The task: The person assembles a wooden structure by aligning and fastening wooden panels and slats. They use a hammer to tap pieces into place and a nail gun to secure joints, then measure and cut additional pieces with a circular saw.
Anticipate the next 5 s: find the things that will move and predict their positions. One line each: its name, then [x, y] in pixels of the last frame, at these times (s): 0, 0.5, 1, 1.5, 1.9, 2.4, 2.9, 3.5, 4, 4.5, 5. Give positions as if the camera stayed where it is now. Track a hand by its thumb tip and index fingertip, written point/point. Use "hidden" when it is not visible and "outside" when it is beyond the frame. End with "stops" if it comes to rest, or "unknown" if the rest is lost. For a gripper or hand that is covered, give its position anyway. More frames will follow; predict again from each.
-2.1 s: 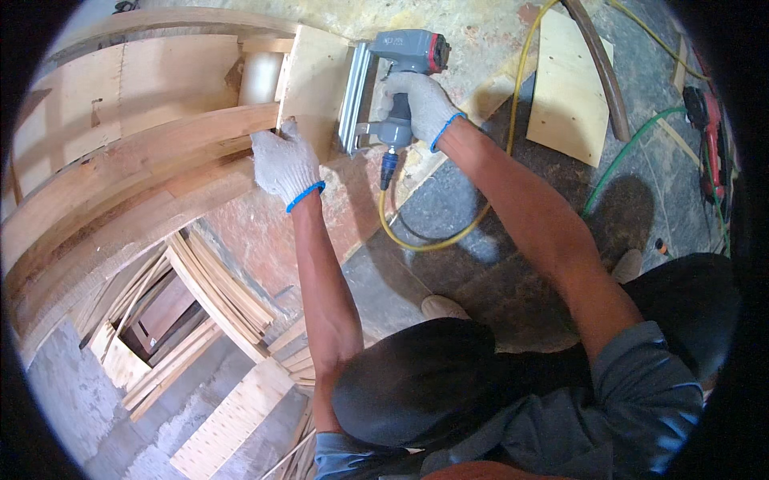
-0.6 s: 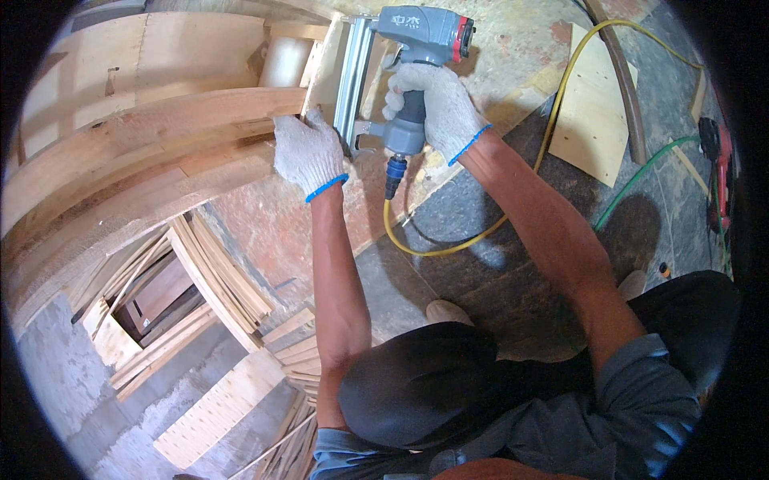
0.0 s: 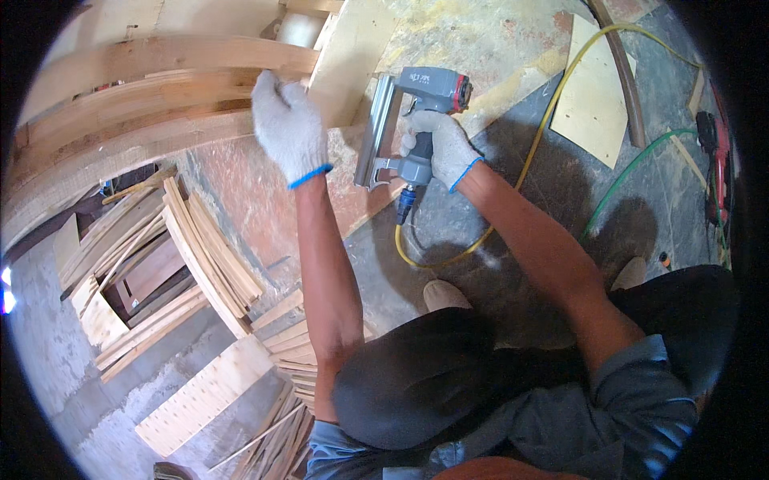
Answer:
grey pneumatic nail gun: [416, 118] [400, 123] [396, 114] [383, 118] [381, 170] [376, 172] [366, 172] [363, 171] [355, 170] [379, 162] [436, 166]
left hand: [290, 84]/[276, 80] [274, 188]/[273, 177] [313, 177]/[315, 166] [323, 178]/[332, 173] [312, 191]/[329, 186] [311, 191]/[324, 188] [299, 198]/[317, 194] [296, 202]/[312, 199] [288, 201]/[302, 200] [322, 196]/[333, 199] [379, 146]/[387, 147]
right hand: [412, 120]/[407, 118] [403, 114]/[403, 120] [396, 110]/[388, 108] [385, 119]/[381, 118] [382, 174]/[381, 165] [376, 180]/[374, 174] [371, 180]/[366, 165] [366, 184]/[358, 164] [355, 185]/[348, 169] [375, 173]/[369, 164] [495, 123]/[500, 134]

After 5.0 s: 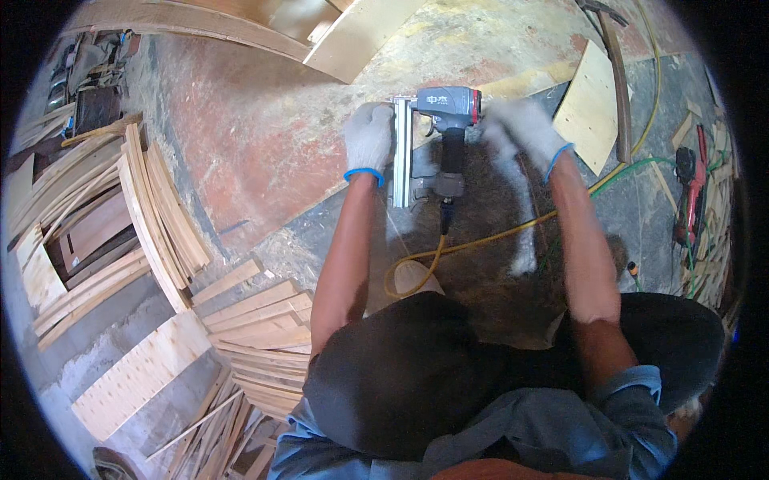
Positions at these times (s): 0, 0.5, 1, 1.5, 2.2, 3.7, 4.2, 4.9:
grey pneumatic nail gun: [437, 137] [455, 141] [445, 139] stops
plywood panel: [589, 108] [588, 107] [547, 80] [503, 17] outside outside [406, 68] outside
left hand: [381, 108]/[385, 112] [445, 107]/[440, 96] [515, 123]/[520, 126] [439, 87]/[420, 58] [276, 51]/[271, 49] [273, 63]/[283, 63] [348, 123]/[328, 105] [267, 49]/[257, 44]
right hand: [501, 110]/[501, 123] [597, 104]/[617, 117] [580, 87]/[576, 93] [549, 8]/[539, 19] outside outside [459, 9]/[450, 11] outside

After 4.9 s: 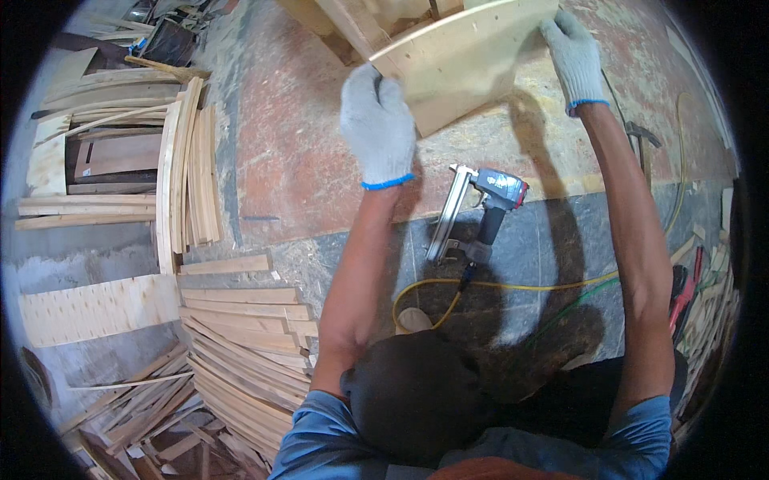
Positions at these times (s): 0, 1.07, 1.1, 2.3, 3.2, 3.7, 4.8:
plywood panel: [463, 62] [428, 51] [429, 51] [441, 38] [460, 44] [464, 52] [437, 39]
left hand: [387, 80]/[378, 72] [374, 83]/[363, 63] [377, 86]/[365, 65] [395, 93]/[385, 94] [401, 102]/[387, 87] [406, 116]/[401, 107] [400, 105]/[389, 113]
right hand: [543, 22]/[540, 14] [532, 11]/[525, 3] [531, 13]/[523, 3] [514, 28]/[519, 11] [525, 24]/[521, 12] [530, 25]/[522, 8] [514, 26]/[526, 11]

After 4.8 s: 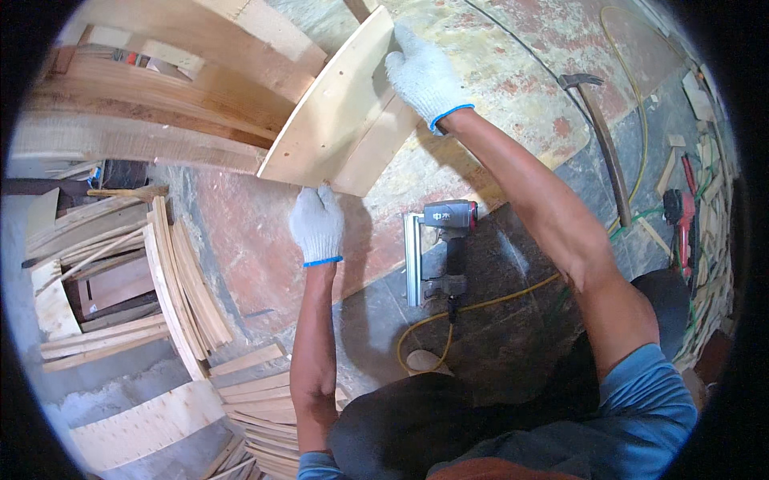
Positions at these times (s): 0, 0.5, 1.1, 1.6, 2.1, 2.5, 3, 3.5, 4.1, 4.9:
grey pneumatic nail gun: [443, 245] [443, 245] [443, 245] [443, 245] [443, 245] [443, 245] [441, 242] [426, 220] [440, 129] [439, 109]
plywood panel: [327, 108] [329, 113] [316, 113] [332, 99] [340, 90] [344, 95] [344, 95] [345, 95] stops
left hand: [324, 184]/[320, 193] [318, 189]/[315, 204] [316, 194]/[316, 202] [302, 148]/[284, 128] [301, 117]/[273, 95] [308, 126]/[299, 72] [305, 128]/[287, 76] [304, 129]/[289, 78] [307, 130]/[295, 81] [310, 126]/[305, 75]
right hand: [390, 55]/[399, 29] [395, 60]/[384, 35] [344, 74]/[393, 35] [345, 74]/[396, 34] [340, 76]/[389, 35] [360, 75]/[398, 43] [463, 249]/[469, 249] [420, 230]/[423, 227] [436, 130]/[429, 126] [441, 106]/[423, 99]

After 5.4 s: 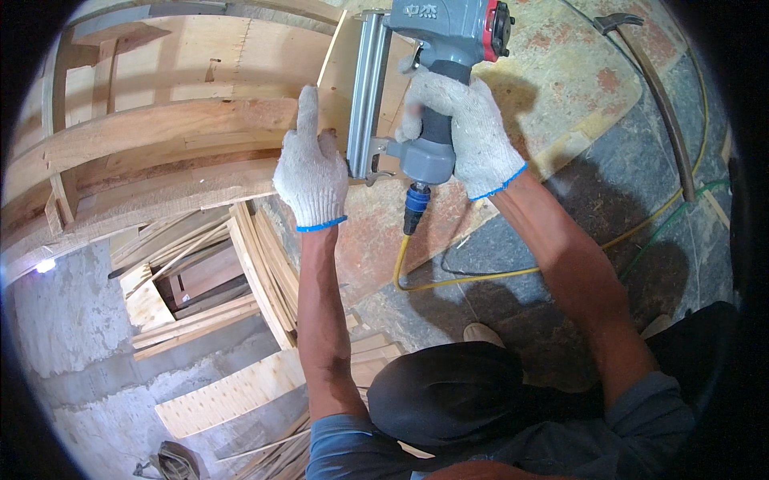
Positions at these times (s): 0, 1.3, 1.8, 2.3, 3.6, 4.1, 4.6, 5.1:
grey pneumatic nail gun: [430, 74] [458, 165] [452, 169] [471, 109] [439, 106] [395, 164] [413, 168] [441, 175]
plywood panel: [342, 90] [369, 106] [366, 113] [360, 107] [355, 106] [344, 122] [349, 114] [361, 114]
left hand: [325, 134]/[307, 90] [392, 168]/[364, 162] [373, 164]/[374, 167] [367, 171]/[365, 185] [368, 171]/[367, 183] stops
right hand: [417, 82]/[405, 71] [482, 156]/[482, 147] [468, 151]/[472, 143] [478, 96]/[475, 95] [446, 94]/[439, 84] [399, 179]/[397, 156] [415, 184]/[413, 163] [437, 180]/[438, 167]

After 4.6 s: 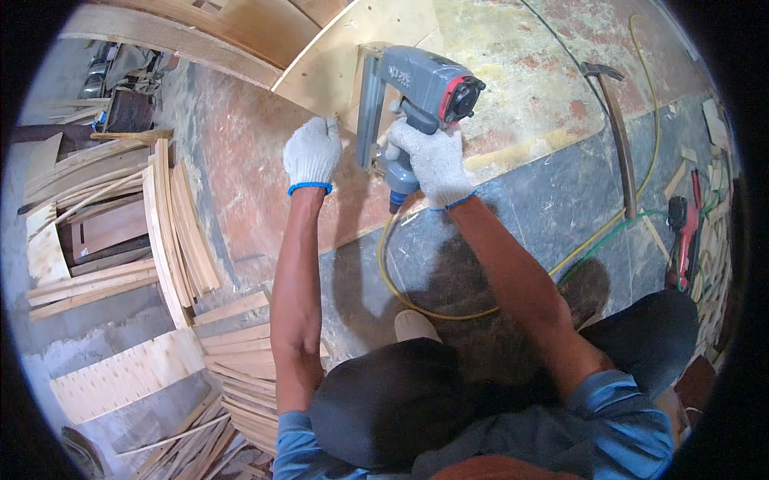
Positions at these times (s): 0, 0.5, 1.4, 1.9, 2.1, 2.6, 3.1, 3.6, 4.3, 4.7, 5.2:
grey pneumatic nail gun: [412, 106] [431, 126] [372, 126] [364, 130] [372, 129] [392, 123] [393, 131] [402, 129] [548, 227] [548, 257] [542, 261]
plywood panel: [336, 58] [348, 61] [386, 27] [384, 31] [387, 28] [365, 44] stops
left hand: [334, 117]/[323, 133] [333, 120]/[324, 136] [342, 123]/[340, 128] [341, 125]/[340, 127] [341, 126]/[339, 128] [325, 135]/[363, 109] [340, 143]/[368, 123] [346, 141]/[376, 124] [417, 155]/[413, 139] outside outside
right hand: [395, 131]/[396, 113] [412, 139]/[415, 128] [399, 168]/[387, 111] [398, 161]/[375, 107] [402, 144]/[372, 98] [430, 128]/[393, 99] [432, 132]/[404, 110] [431, 136]/[401, 114] [569, 245]/[559, 224] [549, 281]/[547, 266] [530, 279]/[541, 271]

